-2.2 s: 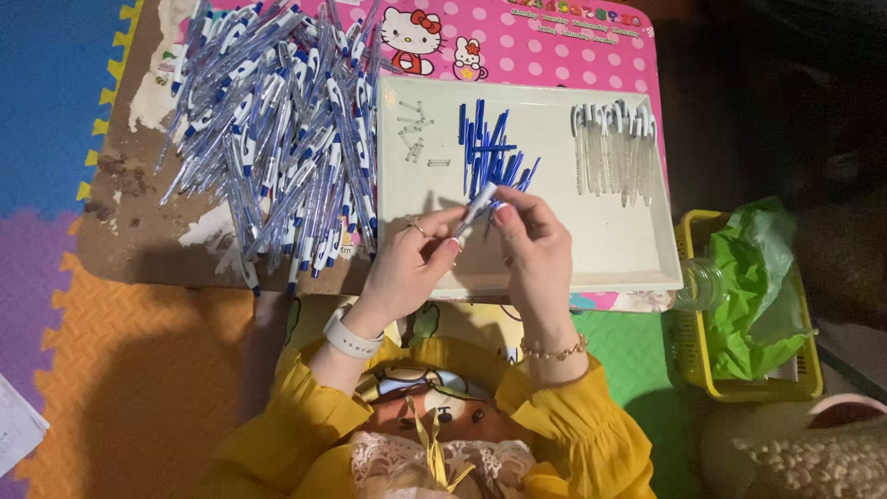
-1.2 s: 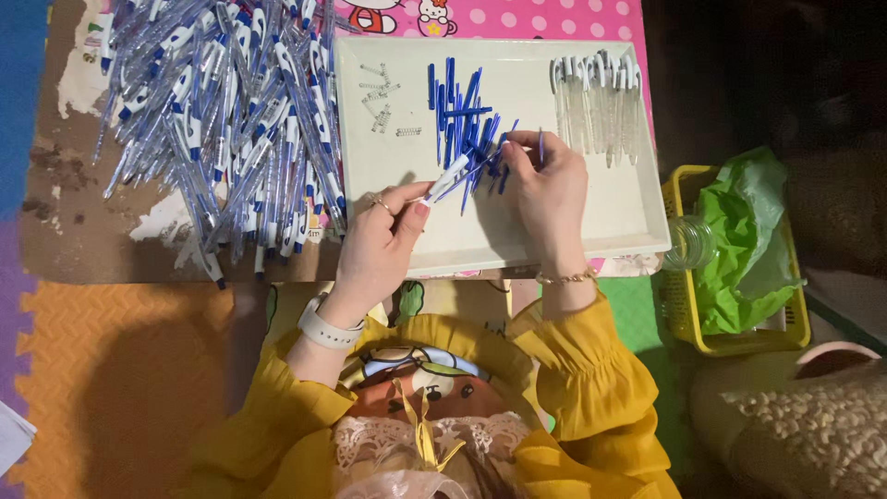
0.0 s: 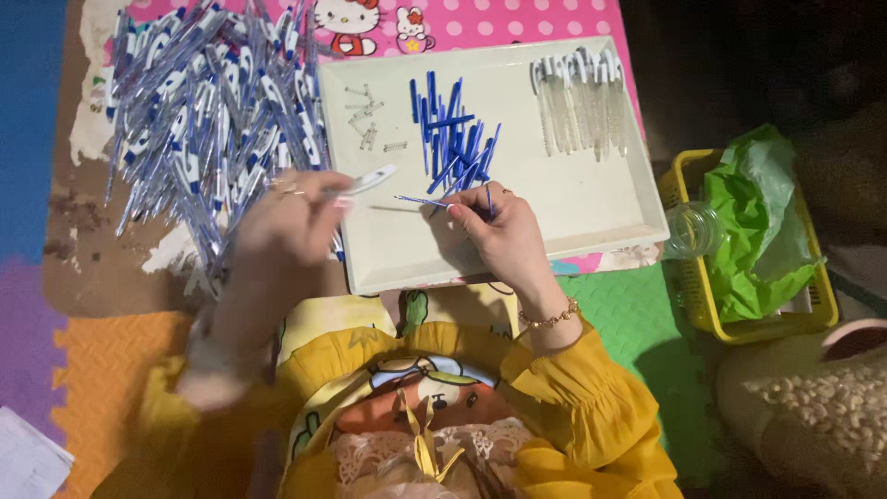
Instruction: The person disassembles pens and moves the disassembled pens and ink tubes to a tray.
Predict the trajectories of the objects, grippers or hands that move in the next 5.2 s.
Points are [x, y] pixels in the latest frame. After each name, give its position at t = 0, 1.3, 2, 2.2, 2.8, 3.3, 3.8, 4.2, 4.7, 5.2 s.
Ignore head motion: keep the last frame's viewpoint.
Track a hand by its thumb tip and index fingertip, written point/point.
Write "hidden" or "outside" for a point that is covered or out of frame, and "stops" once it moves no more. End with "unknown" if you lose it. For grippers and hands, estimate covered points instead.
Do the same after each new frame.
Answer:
clear pen with white clip: [346, 190] [429, 151] [571, 88] [559, 103] hidden hidden hidden hidden hidden hidden
clear pen with white clip: hidden hidden hidden hidden hidden [384, 168] [425, 200] [425, 201] [426, 199] [441, 211]
thin blue poking stick: [488, 198] [487, 167] [583, 124] [596, 110] [430, 217] [437, 206] [435, 199] [434, 199] [436, 197] [503, 172]
blue ink tube: [421, 201] [460, 189] hidden hidden hidden hidden hidden hidden hidden hidden
left hand: [347, 207]/[351, 193] [420, 184]/[424, 163] [415, 224]/[417, 188] [341, 255]/[341, 227] [320, 151]/[286, 143] [384, 214]/[378, 166] [424, 236]/[420, 191] [423, 234]/[420, 191] [420, 234]/[421, 187] [415, 233]/[431, 200]
right hand: [447, 208]/[445, 203] [481, 172]/[480, 158] [562, 148]/[578, 124] [571, 124]/[587, 107] [440, 221]/[438, 217] [444, 213]/[443, 206] [441, 204]/[437, 192] [438, 202]/[434, 190] [443, 198]/[436, 190] [472, 170]/[476, 175]

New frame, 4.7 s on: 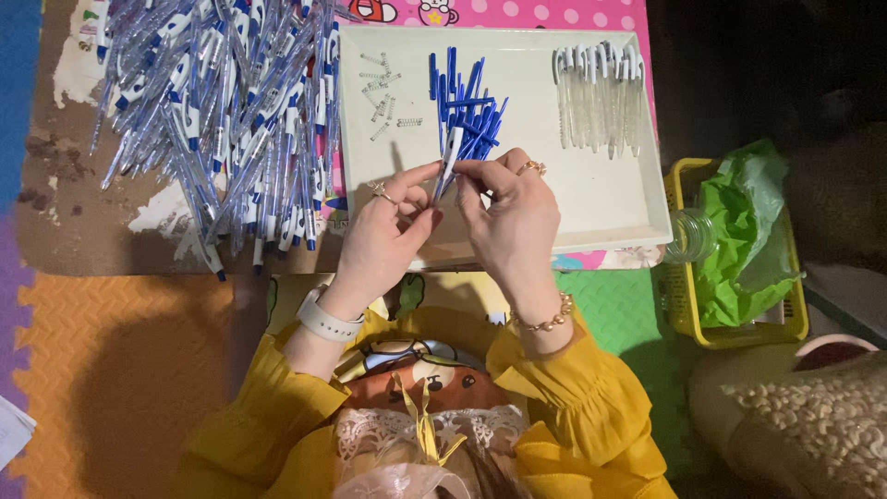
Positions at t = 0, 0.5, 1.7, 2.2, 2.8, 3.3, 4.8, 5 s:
clear pen with white clip: [445, 177] [460, 192] [341, 207] [373, 194] [386, 167] [331, 170] [517, 148] [617, 99]
thin blue poking stick: [456, 176] [529, 156] [579, 134] [524, 152] [479, 177] [418, 135] [544, 176] [625, 117]
blue pen plunger: hidden hidden [527, 142] [476, 126] [515, 134] stops
left hand: [434, 214]/[440, 164] [430, 212]/[450, 179] [311, 227]/[343, 201] [332, 212]/[361, 185] [399, 136]/[351, 174] [318, 161]/[309, 168] [479, 219]/[488, 144] [455, 218]/[462, 162]
right hand: [464, 179]/[457, 169] [498, 151]/[499, 157] [562, 109]/[549, 111] [486, 139]/[478, 122] [429, 185]/[416, 176] [431, 137]/[434, 139] [514, 161]/[507, 163] [602, 122]/[614, 110]

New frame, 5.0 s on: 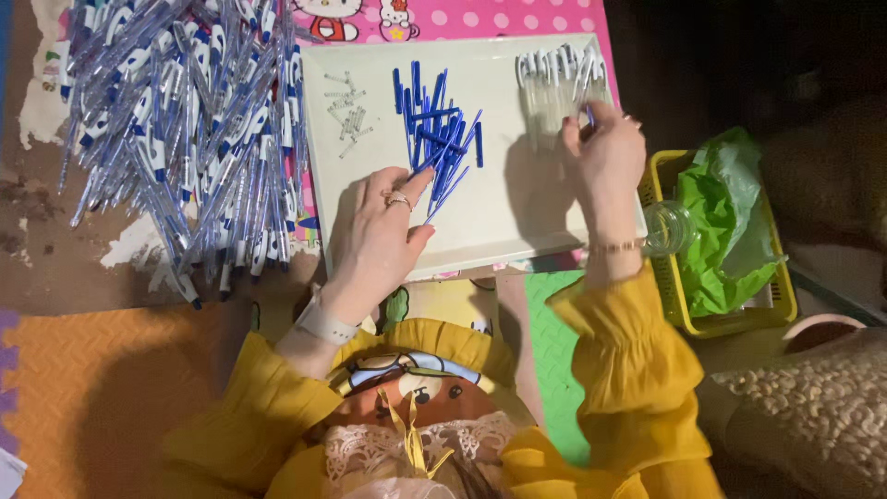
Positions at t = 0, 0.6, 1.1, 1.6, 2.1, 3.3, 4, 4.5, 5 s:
clear pen with white clip: hidden hidden hidden [247, 164] [359, 222] [386, 217] [392, 220] [388, 219] [397, 232]
thin blue poking stick: [586, 121] [497, 143] [462, 174] [419, 212] [403, 233] [396, 210] hidden hidden [522, 155]
blue pen plunger: [480, 144] [486, 130] [468, 109] stops
left hand: [428, 231]/[429, 176] [446, 189]/[397, 123] [346, 193]/[331, 167] [237, 198]/[232, 177] [337, 228]/[326, 192] [394, 230]/[400, 187] [399, 232]/[404, 191] [397, 232]/[406, 200] [384, 242]/[405, 223]
right hand: [564, 127]/[576, 114] [467, 160]/[490, 131] [476, 168]/[477, 147] [432, 221]/[420, 204] [408, 242]/[394, 227] [409, 215]/[399, 208] [411, 215]/[404, 216] [417, 209]/[416, 196] [484, 137]/[467, 136]

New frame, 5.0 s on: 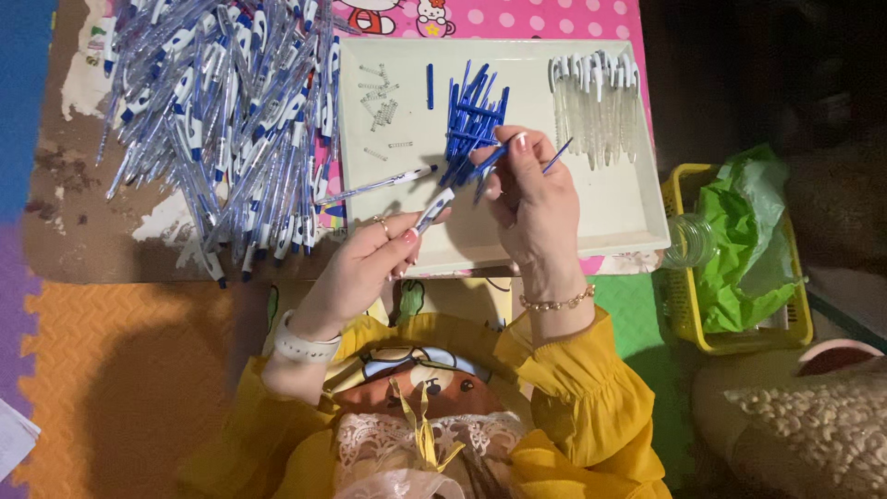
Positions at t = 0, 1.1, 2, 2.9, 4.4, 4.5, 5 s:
clear pen with white clip: [424, 225] [336, 177] [373, 121] [372, 144] hidden hidden hidden
clear pen with white clip: [380, 184] [380, 184] [380, 184] hidden [419, 185] stops
thin blue poking stick: [556, 155] [501, 187] [533, 146] [434, 200] stops
blue ink tube: hidden [419, 186] [490, 179] hidden hidden hidden hidden
left hand: [411, 233]/[432, 216] [334, 165]/[322, 174] [372, 130]/[370, 123] [379, 167]/[379, 126] [408, 223]/[414, 191] [408, 224]/[412, 189] [415, 227]/[418, 188]
right hand: [520, 135]/[502, 134] [455, 191]/[449, 194] [507, 175]/[509, 178] [396, 191]/[387, 187] [439, 205]/[437, 186] stops

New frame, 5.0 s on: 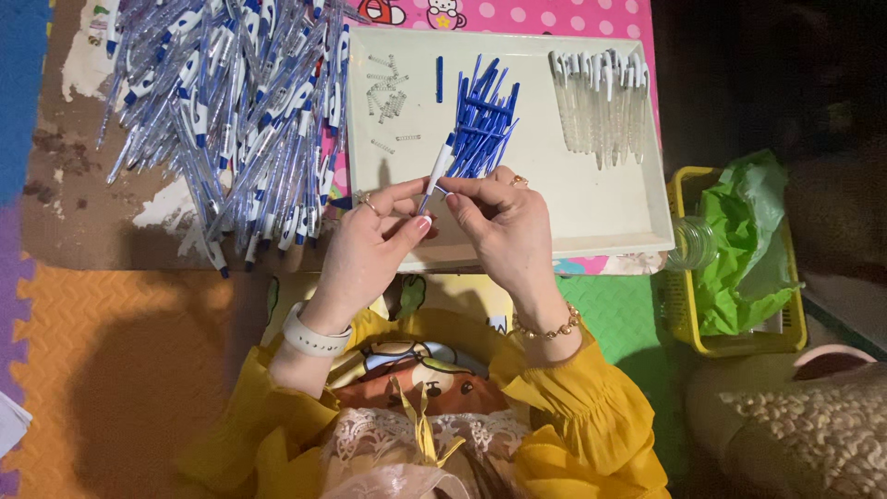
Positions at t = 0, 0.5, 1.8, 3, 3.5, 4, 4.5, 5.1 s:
clear pen with white clip: [432, 184] [431, 178] [445, 175] [381, 152] [439, 165] [499, 179] [585, 197] [561, 96]
thin blue poking stick: [443, 191] hidden hidden [509, 128] [475, 153] [548, 169] [619, 184] [558, 92]
blue ink tube: hidden hidden hidden [474, 155] [430, 160] [430, 160] hidden hidden
blue pen plunger: hidden hidden [478, 220] [488, 211] [488, 211] [488, 211] [487, 189] hidden
left hand: [424, 222]/[427, 182] [418, 217]/[424, 179] [450, 143]/[397, 191] [366, 158]/[375, 142] [374, 120]/[366, 118] [453, 227]/[454, 172] [473, 203]/[472, 152] [449, 203]/[434, 151]
right hand: [450, 197]/[445, 180] [448, 195]/[441, 178] [486, 164]/[446, 176] [499, 160]/[488, 157] [468, 156]/[449, 151] [522, 150]/[502, 168] [580, 188]/[578, 173] [553, 95]/[561, 87]

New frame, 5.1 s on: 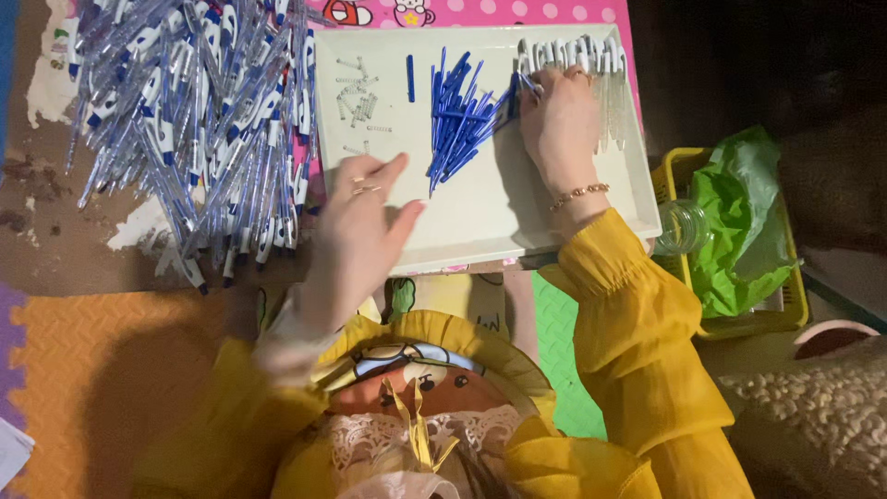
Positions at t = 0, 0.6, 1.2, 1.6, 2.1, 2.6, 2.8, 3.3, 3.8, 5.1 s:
clear pen with white clip: hidden hidden hidden [337, 202] [377, 201] [398, 216] [400, 217] [413, 213] [422, 228] [385, 228]
thin blue poking stick: [531, 86] [516, 103] [468, 174] [425, 235] [427, 263] [409, 216] [409, 214] [447, 198] [482, 184] [462, 194]
left hand: [423, 208]/[404, 156] [272, 252]/[266, 221] [309, 225]/[291, 195] [324, 232]/[325, 197] [390, 219]/[389, 194] [405, 227]/[407, 203] [407, 230]/[407, 203] [410, 238]/[407, 206] [415, 236]/[427, 220] [380, 233]/[387, 225]
right hand: [525, 90]/[533, 81] [503, 114]/[517, 118] [486, 166]/[472, 173] [415, 234]/[410, 182] [396, 262]/[396, 267] [413, 223]/[409, 211] [416, 222]/[414, 208] [428, 228]/[423, 215] [455, 189]/[451, 193] [424, 203]/[422, 204]

